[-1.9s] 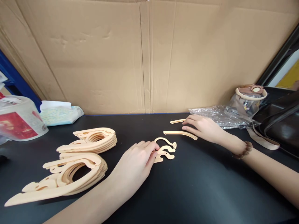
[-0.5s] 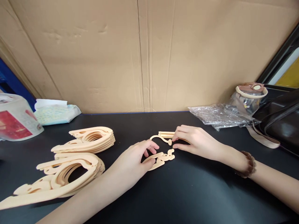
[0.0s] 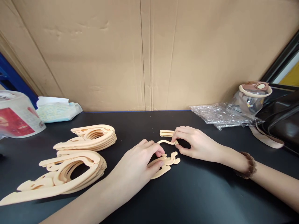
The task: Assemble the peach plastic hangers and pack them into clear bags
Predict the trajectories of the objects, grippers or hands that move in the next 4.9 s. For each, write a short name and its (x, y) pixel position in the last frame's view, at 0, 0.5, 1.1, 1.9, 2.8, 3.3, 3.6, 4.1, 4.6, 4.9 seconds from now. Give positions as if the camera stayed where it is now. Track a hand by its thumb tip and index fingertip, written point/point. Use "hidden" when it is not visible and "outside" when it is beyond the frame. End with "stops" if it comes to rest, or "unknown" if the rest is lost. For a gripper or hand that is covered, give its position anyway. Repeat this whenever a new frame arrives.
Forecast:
peach plastic hanger hook: (166, 142) (179, 117) (180, 125) (178, 118) (179, 118) (180, 118) (177, 123) (175, 126) (178, 134) (176, 140)
peach plastic hanger inner arm: (170, 131) (170, 131) (176, 134) (175, 140) (167, 138) (166, 151) (161, 161) (146, 159) (148, 161) (147, 161)
peach plastic hanger inner arm: (171, 135) (171, 135) (176, 138) (176, 154) stops
left hand: (160, 160)/(162, 160) (152, 156)/(159, 159) (150, 148)/(157, 142) (153, 149)/(156, 136) (157, 129)/(161, 128) (164, 148)/(168, 130) (174, 161)/(175, 152) (161, 160)/(166, 158) (173, 165)/(159, 175) (182, 173)/(164, 171)
right hand: (177, 143)/(173, 145) (179, 129)/(181, 133) (177, 140)/(181, 136) (176, 139)/(189, 140) (176, 140)/(177, 146) (174, 146)/(185, 146) (174, 150)/(180, 156) (176, 141)/(174, 146) (175, 152)/(176, 151) (173, 160)/(173, 157)

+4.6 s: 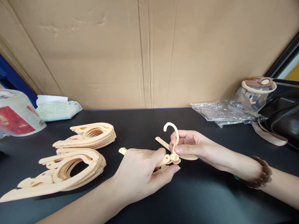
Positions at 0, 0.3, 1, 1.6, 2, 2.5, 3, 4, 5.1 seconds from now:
peach plastic hanger hook: (177, 131) (175, 137) (173, 143) (172, 145) (181, 126) (156, 116) (151, 117) (146, 119) (171, 127)
peach plastic hanger inner arm: (147, 159) (146, 159) (136, 154) (136, 152) (140, 153) (148, 149) (145, 150) (171, 171) (154, 167)
peach plastic hanger inner arm: (177, 153) (177, 153) (177, 153) (177, 153) (177, 153) (177, 152) (175, 145) (172, 150) (184, 145)
left hand: (172, 163)/(157, 172) (181, 170)/(163, 169) (172, 166)/(156, 171) (170, 172)/(158, 175) (161, 153)/(158, 157) (164, 139)/(162, 132) (154, 130)/(158, 128) (164, 138)/(157, 134) (174, 146)/(178, 147)
right hand: (174, 150)/(176, 148) (172, 158)/(172, 155) (169, 167)/(172, 162) (167, 168)/(174, 165) (169, 144)/(173, 144) (177, 144)/(174, 144) (178, 148)/(176, 148) (170, 158)/(167, 146) (178, 152)/(177, 151)

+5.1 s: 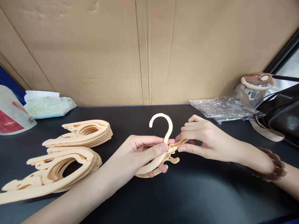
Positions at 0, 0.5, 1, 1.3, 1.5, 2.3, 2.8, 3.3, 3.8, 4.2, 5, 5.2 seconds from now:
peach plastic hanger hook: (170, 124) (170, 128) (171, 125) (166, 115) (177, 95) (211, 98) (211, 101) (211, 101) (205, 101) (205, 100) (197, 104) (194, 107)
peach plastic hanger inner arm: (152, 166) (150, 166) (140, 155) (153, 149) (163, 128) (174, 131) (179, 125) (179, 125) (176, 132) (176, 134) (172, 142) (171, 142)
peach plastic hanger inner arm: (183, 142) (185, 147) (180, 150) (180, 141) (190, 120) (227, 141) (231, 141) (233, 141) (230, 139) (228, 137) (226, 136) (226, 136)
notched peach hanger end piece: (158, 155) (158, 155) (158, 155) (158, 155) (158, 155) (158, 155) (157, 155) (149, 146) (146, 138) (146, 147) (145, 151) (145, 152)
left hand: (173, 143)/(177, 145) (172, 149)/(171, 158) (160, 143)/(170, 144) (161, 143)/(166, 132) (155, 137)/(159, 125) (155, 137)/(154, 119) (165, 157)/(162, 159) (158, 145)/(153, 149) (150, 136)/(149, 144) (166, 146)/(145, 152) (160, 148)/(144, 159) (160, 148)/(144, 159)
right hand: (177, 150)/(176, 149) (177, 153)/(183, 155) (169, 147)/(193, 157) (172, 136)/(192, 147) (183, 115)/(197, 130) (177, 133)/(168, 129) (179, 125)/(175, 126) (178, 127)/(175, 127) (175, 136)/(173, 134) (174, 137)/(171, 135) (175, 144)/(170, 140) (175, 145)/(170, 142)

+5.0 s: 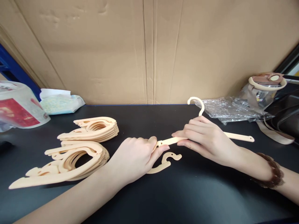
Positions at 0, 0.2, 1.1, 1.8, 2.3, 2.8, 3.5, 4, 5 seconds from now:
peach plastic hanger hook: (202, 104) (199, 106) (189, 115) (188, 102) (185, 104) (186, 106) (177, 119) (169, 114) (142, 112)
peach plastic hanger inner arm: (177, 140) (176, 140) (176, 142) (183, 132) (176, 137) (166, 133) (149, 131) (140, 124) (119, 125)
peach plastic hanger inner arm: (231, 136) (230, 135) (218, 127) (208, 113) (196, 124) (200, 129) (188, 149) (184, 140) (180, 135)
notched peach hanger end piece: (150, 147) (150, 148) (152, 149) (156, 136) (168, 133) (159, 127) (151, 116) (144, 111) (119, 113)
left hand: (164, 145)/(149, 155) (164, 145)/(148, 155) (164, 148)/(150, 159) (156, 141)/(164, 143) (159, 137)/(168, 130) (160, 127)/(152, 111) (179, 144)/(183, 141) (169, 133)/(177, 128) (155, 121)/(167, 132)
right hand: (179, 142)/(174, 138) (179, 143)/(174, 139) (178, 145)/(175, 143) (192, 115)/(189, 110) (182, 124)/(182, 107) (182, 132)/(178, 122) (174, 154)/(172, 154) (177, 144)/(175, 133) (186, 129)/(193, 120)

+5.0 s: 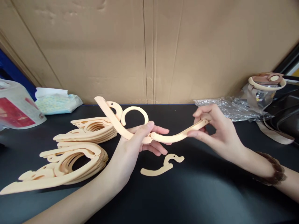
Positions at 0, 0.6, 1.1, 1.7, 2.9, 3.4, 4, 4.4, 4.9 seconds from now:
peach plastic hanger hook: (142, 111) (129, 107) (147, 120) (142, 124) (139, 130) (137, 129) (139, 131) stops
peach plastic hanger inner arm: (118, 126) (103, 121) (131, 126) (134, 129) (123, 138) stops
peach plastic hanger inner arm: (181, 136) (168, 128) (175, 148) (171, 139) (160, 150) (159, 147) (160, 150) (162, 154) (162, 155)
notched peach hanger end piece: (119, 113) (104, 110) (134, 119) (135, 124) (129, 127) (128, 126) (130, 128) stops
notched peach hanger end piece: (166, 167) (168, 161) (208, 121) (201, 133) (191, 143) (189, 143) (191, 152) (193, 154) (194, 156)
left hand: (156, 121)/(169, 132) (144, 116)/(159, 128) (162, 124)/(166, 145) (154, 122)/(166, 142) (173, 150)/(167, 153) (170, 145)/(172, 139) (171, 151)/(176, 149) (173, 153)/(171, 152) (171, 154)/(171, 153)
right hand: (188, 130)/(194, 120) (181, 154)/(178, 152) (191, 113)/(187, 115) (190, 146)/(193, 147) (182, 151)/(170, 137) (185, 151)/(179, 145) (188, 165)/(182, 154) (189, 172)/(184, 158) (187, 174)/(185, 159)

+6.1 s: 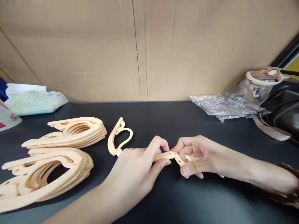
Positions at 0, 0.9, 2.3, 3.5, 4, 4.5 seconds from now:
peach plastic hanger hook: (131, 132) (131, 130) (135, 133) (123, 142) (130, 159) (147, 139)
peach plastic hanger inner arm: (111, 140) (113, 140) (117, 142) (101, 153) (107, 170) (113, 159)
peach plastic hanger inner arm: (154, 157) (153, 155) (160, 167) (162, 144) (171, 136) (178, 136)
notched peach hanger end piece: (120, 128) (119, 128) (124, 128) (91, 151) (100, 173) (101, 156)
notched peach hanger end piece: (189, 161) (197, 158) (199, 167) (210, 135) (218, 122) (223, 107)
left hand: (165, 155)/(166, 154) (168, 153)/(163, 155) (169, 167)/(175, 171) (168, 156)/(179, 142) (171, 166)/(182, 143) (173, 170)/(182, 140)
right hand: (179, 177)/(172, 160) (181, 149)/(201, 159) (181, 179)/(205, 180) (200, 137)/(209, 145) (215, 121)/(215, 130) (220, 122)/(209, 104)

